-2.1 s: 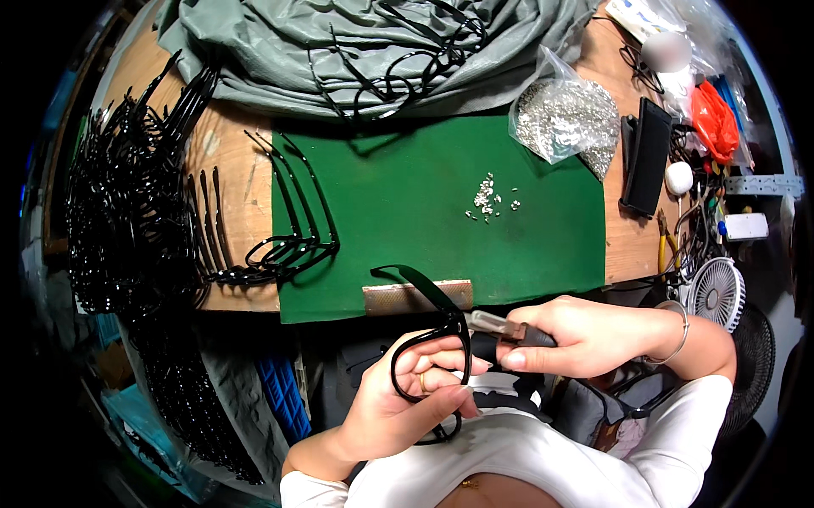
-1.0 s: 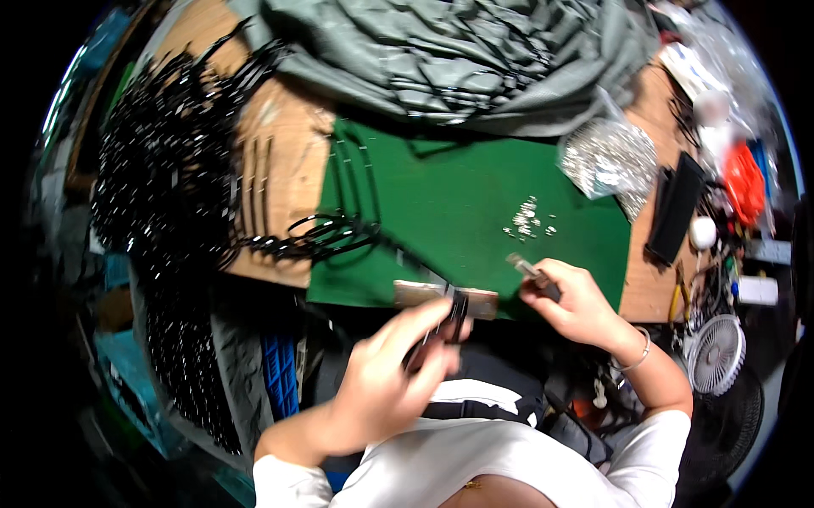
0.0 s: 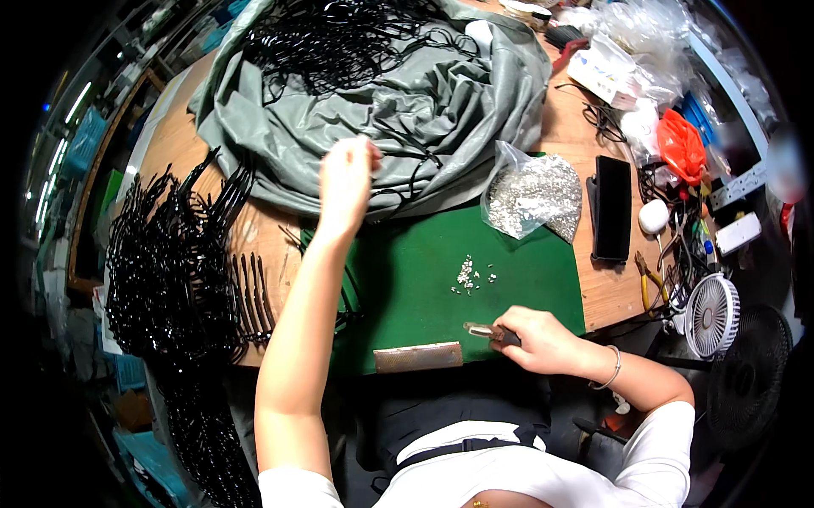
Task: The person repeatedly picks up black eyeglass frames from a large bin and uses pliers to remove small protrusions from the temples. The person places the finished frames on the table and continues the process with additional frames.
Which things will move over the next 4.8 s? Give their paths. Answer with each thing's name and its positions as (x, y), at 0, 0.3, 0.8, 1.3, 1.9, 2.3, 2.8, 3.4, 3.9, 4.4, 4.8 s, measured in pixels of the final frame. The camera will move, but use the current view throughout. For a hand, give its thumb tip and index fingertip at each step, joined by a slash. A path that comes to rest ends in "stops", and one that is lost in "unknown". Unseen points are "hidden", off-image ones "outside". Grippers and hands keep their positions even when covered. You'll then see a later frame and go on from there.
flat-jaw pliers with dark handles: (496, 334) (477, 321) (469, 286) (529, 300) (516, 297) (523, 334) (494, 375) (487, 330) (478, 296) (488, 297) (504, 299)
black eyeglass frame: (388, 155) (369, 188) (389, 329) (418, 289) (442, 278) (409, 294) (431, 298) (429, 318) (428, 358) (451, 366) (466, 355)
left hand: (373, 143)/(380, 157) (367, 203)/(355, 186) (434, 402)/(367, 340) (482, 361)/(401, 297) (494, 348)/(429, 283) (464, 380)/(396, 299) (467, 382)/(404, 300) (466, 401)/(406, 320) (433, 402)/(419, 363) (467, 396)/(453, 351) (487, 384)/(464, 342)
right hand: (499, 348)/(497, 334) (497, 324)/(485, 293) (485, 298)/(485, 287) (492, 325)/(499, 322) (493, 333)/(492, 334) (510, 373)/(503, 362) (491, 394)/(519, 378) (494, 346)/(496, 297) (499, 304)/(490, 290) (493, 316)/(495, 305) (474, 334)/(476, 336)

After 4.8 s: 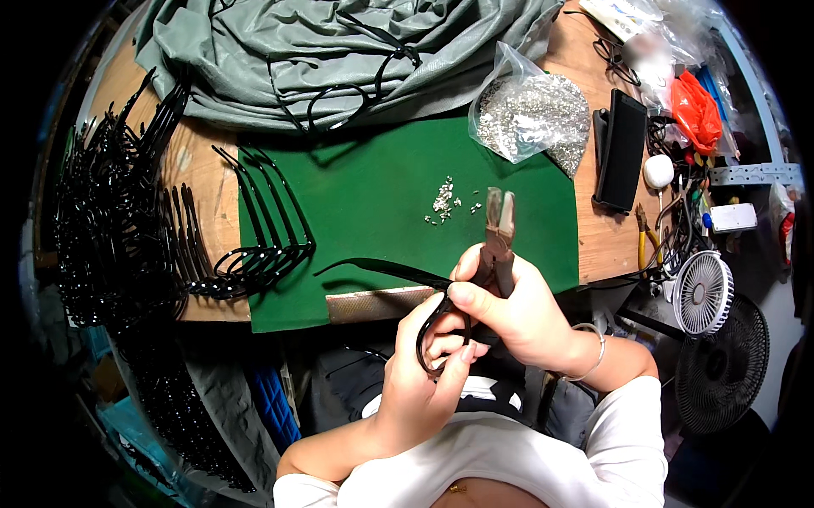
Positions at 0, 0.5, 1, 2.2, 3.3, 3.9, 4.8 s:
flat-jaw pliers with dark handles: (499, 241) (494, 249) (487, 262) (467, 205) (460, 235) (460, 242) (478, 343)
black eyeglass frame: (443, 311) (444, 310) (431, 343) (394, 297) (421, 320) (421, 327) (406, 352)
left hand: (468, 349)/(441, 294) (462, 359)/(439, 302) (448, 393)/(435, 317) (425, 342)/(395, 273) (447, 363)/(419, 298) (443, 375)/(425, 305) (419, 406)/(422, 347)
right hand: (456, 288)/(456, 287) (455, 291)/(450, 286) (459, 310)/(450, 309) (464, 232)/(468, 222) (423, 288)/(431, 295) (426, 299)/(434, 299) (468, 378)/(475, 359)

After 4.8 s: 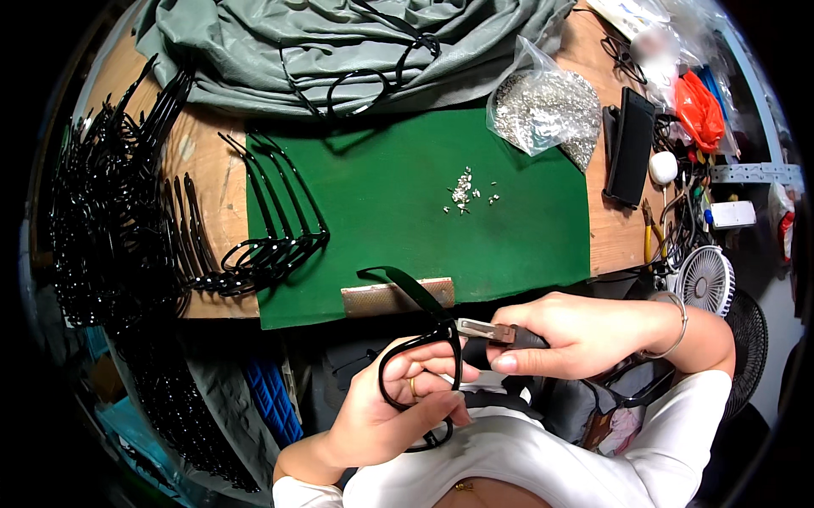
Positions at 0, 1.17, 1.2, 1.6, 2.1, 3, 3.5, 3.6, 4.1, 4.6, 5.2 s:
flat-jaw pliers with dark handles: (504, 334) (516, 234) (517, 233) (512, 227) (502, 220) (513, 220) (486, 227) (468, 221) (480, 206) (467, 207) (487, 255)
black eyeglass frame: (432, 345) (386, 246) (372, 235) (295, 262) hidden hidden hidden hidden hidden hidden hidden
black eyeglass frame: (374, 84) (374, 84) (374, 84) (374, 84) (374, 84) (404, 28) (338, 239) (372, 204) (358, 241) (364, 244) (354, 246)
nested stack of black eyeglass frames: (252, 250) (252, 250) (252, 250) (258, 253) (102, 259) hidden hidden hidden hidden hidden hidden
left hand: (446, 400)/(449, 339) (401, 288)/(390, 233) (390, 278)/(375, 223) (295, 280)/(270, 265) (91, 289)/(82, 278) (336, 43)/(336, 60) (435, 293)/(354, 222) (426, 291)/(346, 211) (440, 349)/(334, 258) (447, 345)/(338, 259) (453, 326)/(345, 267)
right hand: (498, 369)/(498, 351) (510, 256)/(519, 246) (512, 257)/(520, 247) (506, 250)/(517, 243) (501, 246)/(515, 239) (516, 260)/(517, 240) (491, 262)/(477, 204) (492, 237)/(474, 194) (494, 226)/(499, 213) (485, 230)/(487, 212) (452, 313)/(454, 300)

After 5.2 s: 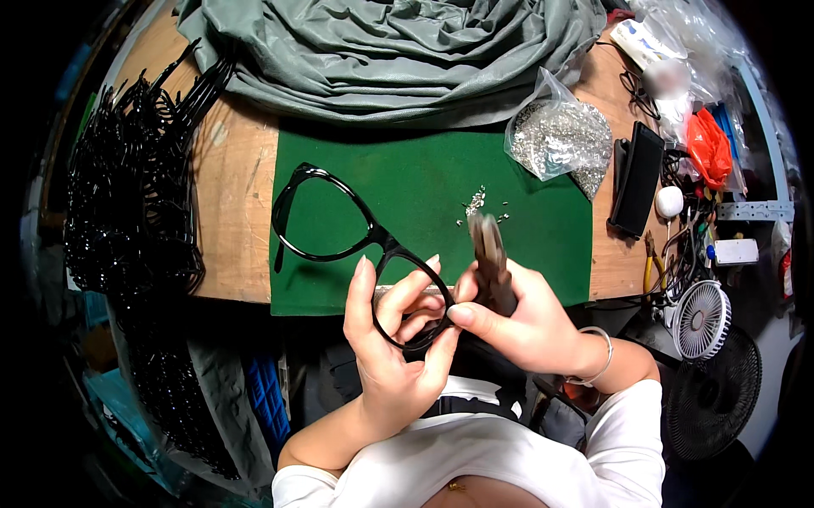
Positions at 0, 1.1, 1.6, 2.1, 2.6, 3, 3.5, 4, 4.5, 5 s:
flat-jaw pliers with dark handles: (492, 264) (474, 342) (499, 249) (494, 247) (491, 254) (477, 245) (482, 247) (483, 249) (485, 344) (475, 338)
black eyeglass frame: (373, 244) (393, 246) (366, 298) (417, 316) (437, 311) (445, 327) (450, 320) (447, 330) (414, 353) (412, 354)
left hand: (455, 328)/(366, 258) (439, 353)/(369, 248) (418, 370)/(362, 299) (428, 349)/(427, 337) (456, 346)/(435, 290) (450, 370)/(443, 300) (452, 369)/(439, 303) (454, 375)/(440, 305) (422, 401)/(435, 344) (430, 398)/(441, 339)
right hand: (456, 312)/(459, 302) (467, 371)/(488, 349) (504, 272)/(507, 257) (498, 270)/(498, 256) (449, 289)/(453, 283) (453, 290)/(459, 304) (457, 301)/(460, 300) (453, 302)/(454, 301) (476, 374)/(485, 361) (470, 368)/(492, 349)

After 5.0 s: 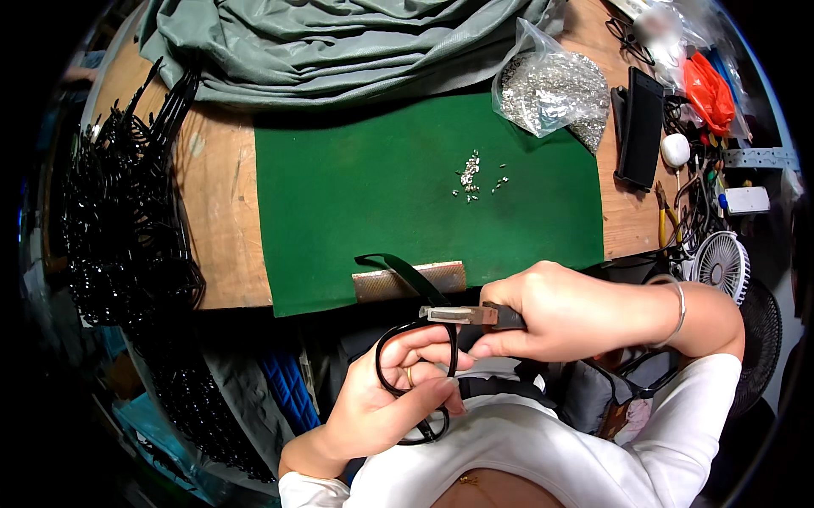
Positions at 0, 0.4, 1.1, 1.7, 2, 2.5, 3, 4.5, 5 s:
flat-jaw pliers with dark handles: (483, 316) (501, 235) (476, 140) outside outside outside (527, 139) (509, 209) (472, 202)
black eyeglass frame: (426, 337) (405, 330) (273, 257) stops
tangled bunch of black eyeglass frames: hidden hidden outside outside outside outside (341, 31) stops
left hand: (442, 387)/(447, 323) (440, 379)/(436, 313) (292, 129)/(279, 83) outside outside outside (329, 38)/outside (453, 364)/(353, 258) (472, 343)/(372, 253)
right hand: (481, 351)/(505, 325) (499, 255)/(505, 238) (468, 169)/(474, 177) outside outside outside (497, 163)/(491, 158) (519, 224)/(512, 186) (492, 219)/(493, 201)

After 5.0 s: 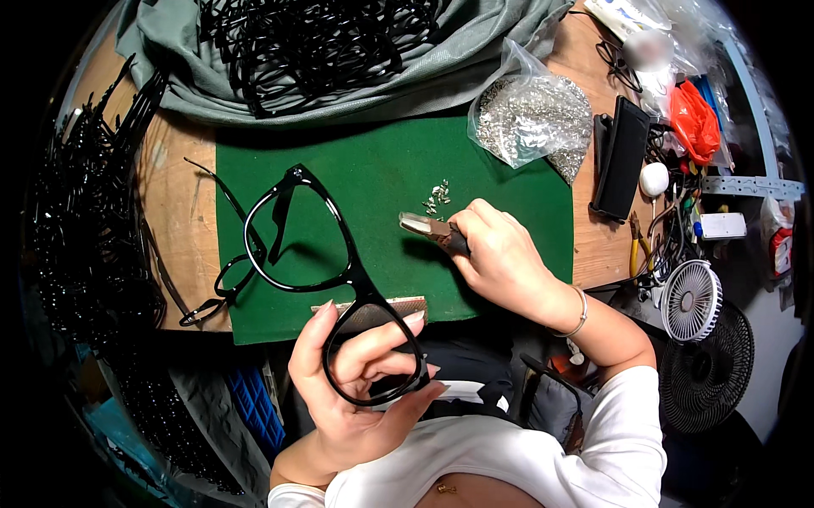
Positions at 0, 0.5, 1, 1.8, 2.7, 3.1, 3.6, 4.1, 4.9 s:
flat-jaw pliers with dark handles: (440, 232) (511, 288) (497, 278) (467, 368) (456, 220) (449, 225) (481, 257) (471, 252) (442, 226)
black eyeglass frame: (350, 282) (377, 243) (388, 244) (372, 263) (385, 305) (404, 329) (428, 323) (430, 329) (400, 344)
left hand: (434, 385)/(330, 305) (462, 338)/(368, 263) (465, 348)/(370, 262) (431, 388)/(340, 268) (425, 388)/(368, 315) (415, 365)/(420, 361) (446, 367)/(425, 310) (449, 378)/(429, 312) (423, 385)/(400, 323)
right hand: (461, 250)/(462, 233) (462, 326)/(468, 317) (462, 334)/(457, 325) (461, 397)/(483, 372) (468, 241)/(471, 227) (463, 248)/(467, 235) (443, 303)/(446, 306) (444, 310)/(448, 313) (459, 245)/(459, 228)

